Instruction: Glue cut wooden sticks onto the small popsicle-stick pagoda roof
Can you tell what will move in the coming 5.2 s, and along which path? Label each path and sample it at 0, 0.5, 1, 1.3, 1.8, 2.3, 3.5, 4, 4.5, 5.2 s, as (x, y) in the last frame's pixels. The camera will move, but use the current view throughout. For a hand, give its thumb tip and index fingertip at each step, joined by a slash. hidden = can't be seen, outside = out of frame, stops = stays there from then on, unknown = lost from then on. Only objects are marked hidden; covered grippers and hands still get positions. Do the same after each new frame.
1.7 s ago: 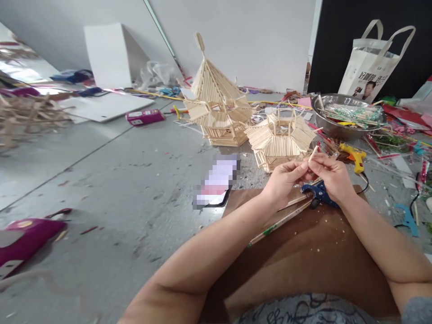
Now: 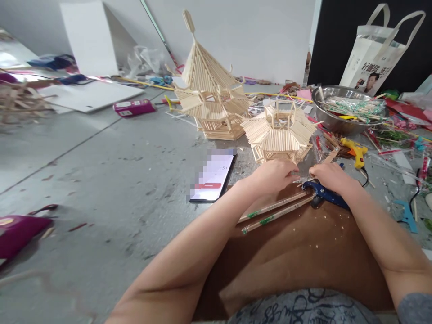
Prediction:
short cut wooden stick: hidden (309, 161) (308, 162) (303, 157) (279, 116) stops
left hand: (296, 176)/(298, 175) (312, 169)/(310, 178) (306, 169)/(301, 181) (301, 162)/(298, 172) (270, 126)/(271, 115) (273, 123)/(276, 116) (278, 119)/(277, 121) stops
right hand: (317, 175)/(314, 179) (312, 157)/(311, 154) (322, 152)/(318, 147) (307, 159)/(305, 161) (286, 116)/(287, 118) (282, 118)/(282, 120) (284, 122)/(283, 122) stops

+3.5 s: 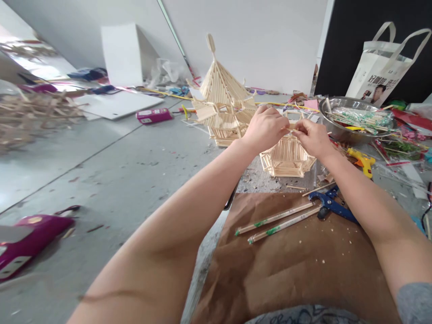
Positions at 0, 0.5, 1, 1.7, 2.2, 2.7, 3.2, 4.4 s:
short cut wooden stick: (292, 130) (292, 129) (293, 129) (291, 129) (291, 129) (291, 129) (293, 129) (317, 174)
left hand: (288, 129)/(286, 132) (289, 128)/(286, 133) (289, 128)/(284, 132) (287, 130)/(285, 130) (286, 128)/(284, 131) (287, 128)/(283, 131) (290, 127)/(291, 128) (318, 180)/(316, 191)
right hand: (293, 133)/(293, 132) (291, 132)/(292, 132) (293, 132)/(293, 132) (294, 131)/(293, 131) (293, 132)/(292, 132) (293, 131)/(292, 133) (293, 130)/(291, 130) (364, 159)/(370, 165)

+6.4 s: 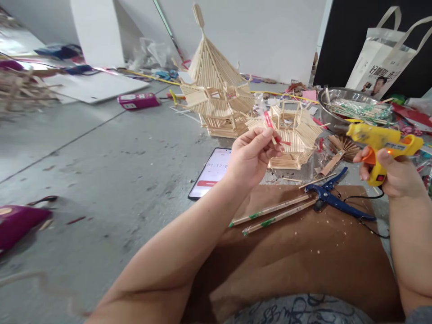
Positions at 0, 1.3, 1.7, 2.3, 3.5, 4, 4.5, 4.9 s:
yellow hot glue gun: (383, 144) (352, 155) (426, 125) (361, 163) (357, 164) (356, 164) (354, 172) (352, 178)
short cut wooden stick: hidden (317, 185) (313, 173) (307, 165) (306, 165) (304, 163) (297, 162) (297, 161)
red plastic wrapper strip: (273, 129) (326, 172) hidden hidden hidden hidden hidden hidden
left hand: (276, 131)/(275, 140) (325, 192)/(318, 199) (319, 180)/(313, 185) (308, 171)/(309, 175) (306, 169)/(308, 174) (305, 168)/(305, 172) (298, 153)/(297, 161) (298, 153)/(296, 162)
right hand: (379, 151)/(366, 156) (343, 161)/(334, 158) (412, 129)/(422, 125) (357, 169)/(348, 172) (348, 172)/(349, 178) (348, 172)/(349, 178) unknown

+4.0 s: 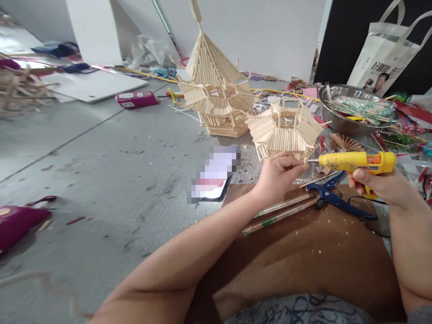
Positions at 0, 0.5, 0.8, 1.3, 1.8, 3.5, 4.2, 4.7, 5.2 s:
yellow hot glue gun: (359, 163) (356, 171) (354, 177) (353, 177) (352, 177) (360, 151) (363, 148) stops
short cut wooden stick: (305, 162) (298, 161) (298, 160) (297, 160) (298, 160) (299, 156) (298, 151) (297, 144) (296, 120)
left hand: (306, 167)/(306, 171) (299, 152)/(298, 159) (299, 152)/(297, 160) (298, 152)/(299, 159) (299, 153)/(299, 159) (302, 151)/(292, 167) (300, 152)/(299, 162) (297, 145)/(299, 151) (272, 136)/(275, 128)

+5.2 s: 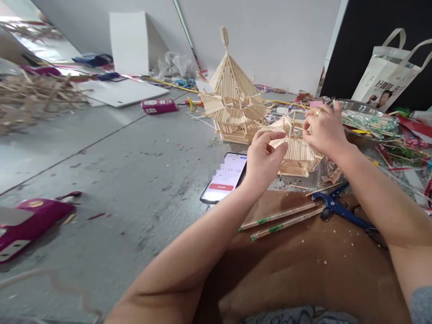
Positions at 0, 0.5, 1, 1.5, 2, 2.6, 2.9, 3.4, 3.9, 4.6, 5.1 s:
short cut wooden stick: (306, 131) (304, 131) (304, 131) (297, 126) (298, 126) (301, 128) (301, 127) (301, 128) (301, 128) (298, 129) (298, 130)
left hand: (285, 146)/(287, 139) (284, 145)/(287, 139) (284, 144)/(286, 138) (289, 133)/(294, 123) (295, 130)/(298, 126) (295, 128)/(295, 129) (295, 128)/(294, 129) (299, 129)/(295, 129) (298, 126)/(298, 126) (294, 134)/(297, 126) (291, 132)/(293, 128)
right hand: (302, 126)/(304, 132) (300, 126)/(301, 132) (300, 127)/(299, 130) (299, 125)/(298, 130) (298, 124)/(296, 125) (301, 130)/(302, 126) (303, 130)/(303, 130) stops

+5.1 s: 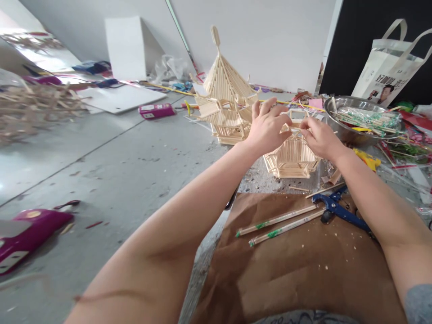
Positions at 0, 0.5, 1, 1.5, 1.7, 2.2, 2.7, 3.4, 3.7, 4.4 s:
right hand: (303, 132)/(299, 132) (303, 131)/(300, 131) (301, 130)/(302, 131) (301, 130)/(303, 132) (299, 130)/(303, 133) (298, 130)/(302, 133) (298, 129)/(303, 133) (296, 134)/(292, 129) (293, 130)/(290, 131) (293, 129)/(290, 131)

